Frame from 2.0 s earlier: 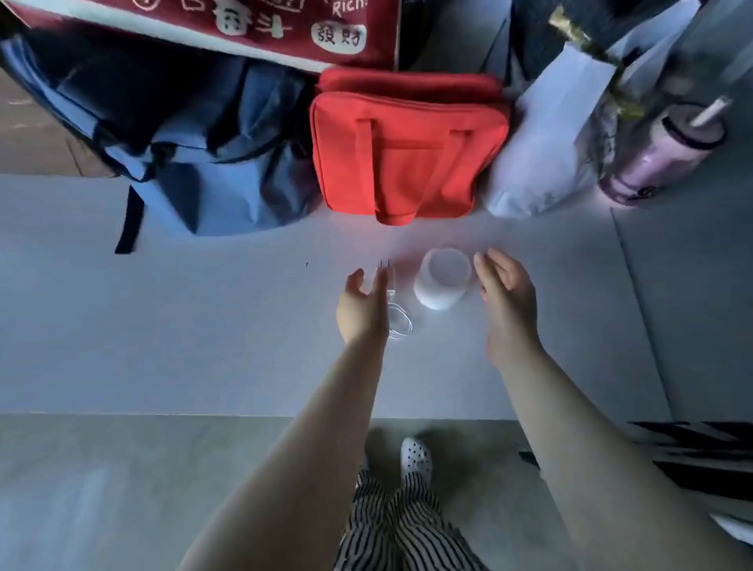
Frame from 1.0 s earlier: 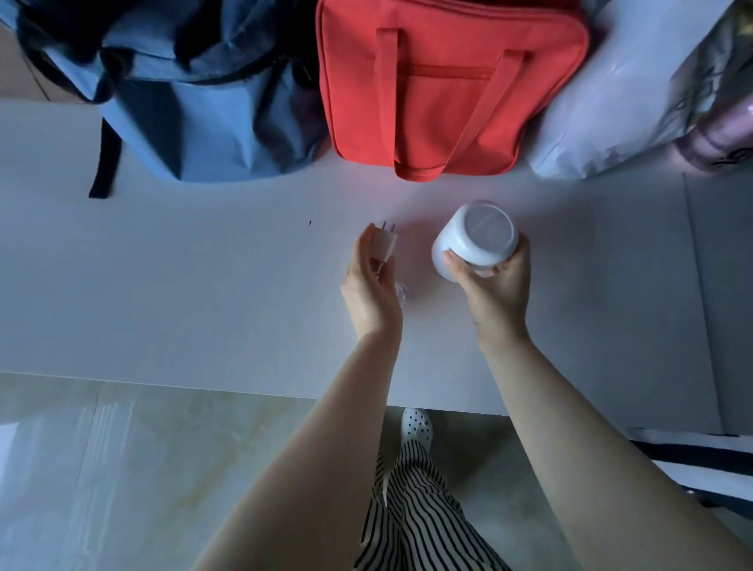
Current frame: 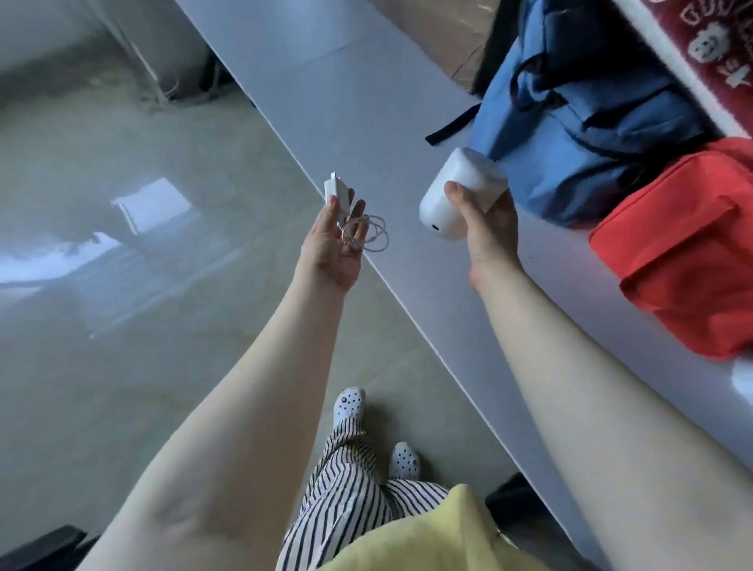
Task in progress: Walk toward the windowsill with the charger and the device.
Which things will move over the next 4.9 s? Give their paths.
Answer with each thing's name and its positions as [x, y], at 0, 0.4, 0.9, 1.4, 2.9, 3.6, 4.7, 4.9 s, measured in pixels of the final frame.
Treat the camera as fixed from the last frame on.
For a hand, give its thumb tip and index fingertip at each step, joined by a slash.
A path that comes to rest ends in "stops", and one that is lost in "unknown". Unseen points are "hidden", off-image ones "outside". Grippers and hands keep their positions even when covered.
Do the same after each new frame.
white charger with cable: [338, 197] [146, 239] [0, 243] outside outside outside outside outside
white cylindrical device: [462, 193] [273, 195] [113, 180] [40, 147] outside outside outside outside
left hand: [336, 199]/[344, 192] [153, 244]/[163, 239] [4, 247]/[20, 242] outside outside outside outside outside
right hand: [449, 186]/[471, 172] [252, 191]/[283, 176] [81, 178]/[129, 163] [16, 146]/[50, 131] outside outside outside outside

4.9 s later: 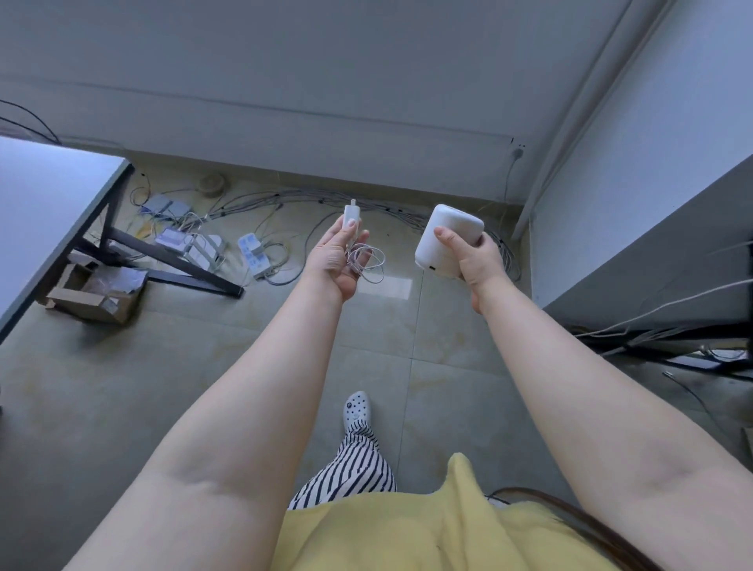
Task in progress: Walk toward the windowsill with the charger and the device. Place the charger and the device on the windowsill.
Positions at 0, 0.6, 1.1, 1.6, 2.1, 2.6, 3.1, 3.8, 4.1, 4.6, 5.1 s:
white charger with cable: [352, 217] [359, 114] [384, 34] outside outside outside outside outside outside outside outside
white cylindrical device: [448, 240] [440, 138] [455, 59] [467, 10] outside outside outside outside outside stops
left hand: [356, 224]/[351, 217] [362, 119]/[360, 118] [387, 41]/[386, 37] outside/[393, 1] outside outside outside outside outside outside outside
right hand: [438, 229]/[452, 228] [430, 121]/[446, 134] [448, 40]/[458, 57] outside/[468, 9] outside outside outside outside outside outside outside

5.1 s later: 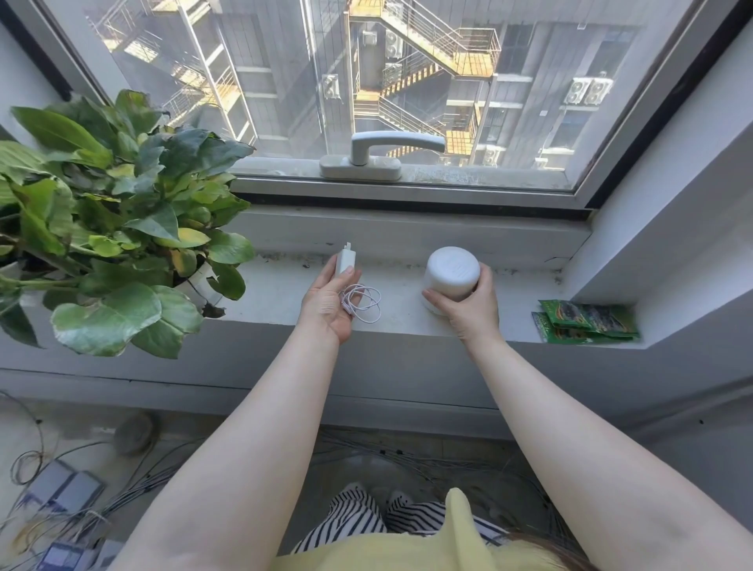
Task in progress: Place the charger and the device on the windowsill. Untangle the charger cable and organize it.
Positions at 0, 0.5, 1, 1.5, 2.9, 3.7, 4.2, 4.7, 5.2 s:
white charger with cable: [346, 261] [344, 259] [342, 258] [347, 252] [329, 261] [316, 246] [286, 232] [268, 249] [323, 220]
left hand: [356, 272]/[341, 253] [354, 268]/[342, 251] [351, 267]/[341, 250] [352, 265]/[346, 246] [333, 267]/[337, 257] [315, 246]/[329, 242] [278, 232]/[296, 228] [265, 250]/[277, 246] [323, 226]/[330, 217]
right hand: [423, 292]/[460, 263] [423, 292]/[460, 263] [455, 269]/[494, 234] [389, 296]/[403, 261] [357, 296]/[358, 293] [375, 276]/[369, 282] [396, 270]/[401, 282] [425, 206]/[413, 204] [376, 246]/[363, 240]

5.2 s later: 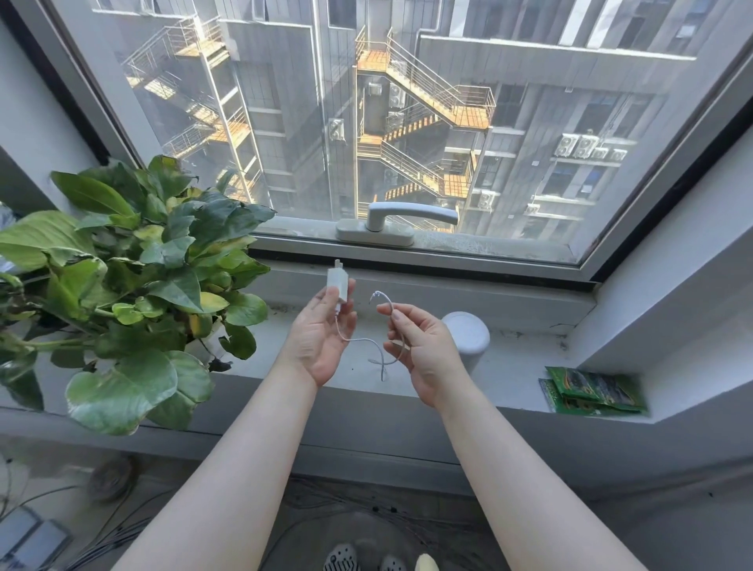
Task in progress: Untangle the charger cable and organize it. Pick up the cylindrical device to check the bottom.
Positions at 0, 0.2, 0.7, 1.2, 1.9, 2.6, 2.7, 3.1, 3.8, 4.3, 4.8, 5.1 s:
white charger with cable: [338, 283] [339, 291] [347, 310] [359, 320] [383, 361] stops
white cylindrical device: [465, 340] [465, 340] [465, 340] [465, 340] [465, 340] [465, 340] [465, 340] [460, 341] [439, 335] [443, 327] [440, 335] [439, 333]
left hand: [338, 290]/[344, 279] [346, 300]/[337, 282] [358, 318]/[340, 309] [375, 330]/[348, 333] [371, 330]/[342, 328] [448, 361]/[432, 315] [451, 362]/[436, 317] [454, 362]/[448, 323] [427, 310]/[427, 338] [417, 309]/[427, 334] [428, 312]/[420, 314] [433, 316]/[411, 318]
right hand: [390, 313]/[377, 308] [386, 314]/[378, 307] [387, 333]/[376, 327] [394, 339]/[390, 335] [388, 349]/[398, 324] [468, 366]/[489, 319] [463, 369]/[479, 319] [457, 364]/[467, 319] [456, 326]/[437, 330] [452, 348]/[442, 321] [449, 340]/[436, 320] [451, 329]/[440, 315]

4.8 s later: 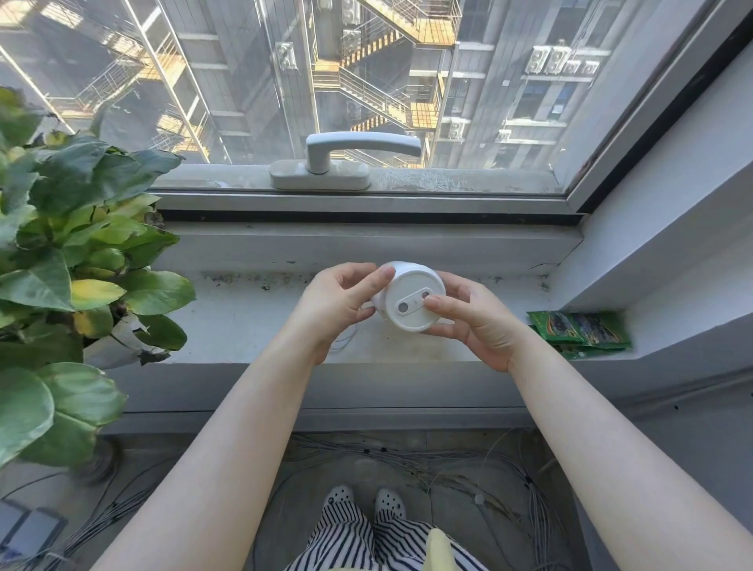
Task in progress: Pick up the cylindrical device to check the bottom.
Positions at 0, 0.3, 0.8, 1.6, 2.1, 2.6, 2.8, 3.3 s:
white cylindrical device: [409, 295] [409, 293] [399, 290] [390, 300] stops
left hand: [393, 270]/[385, 272] [399, 274]/[376, 276] [383, 277]/[380, 293] [383, 285]/[367, 302] [382, 284]/[366, 301] [382, 281]/[366, 299] [382, 281]/[366, 297] [380, 281]/[368, 292]
right hand: [420, 302]/[404, 276] [421, 288]/[409, 270] [416, 290]/[401, 286] [409, 282]/[397, 289] stops

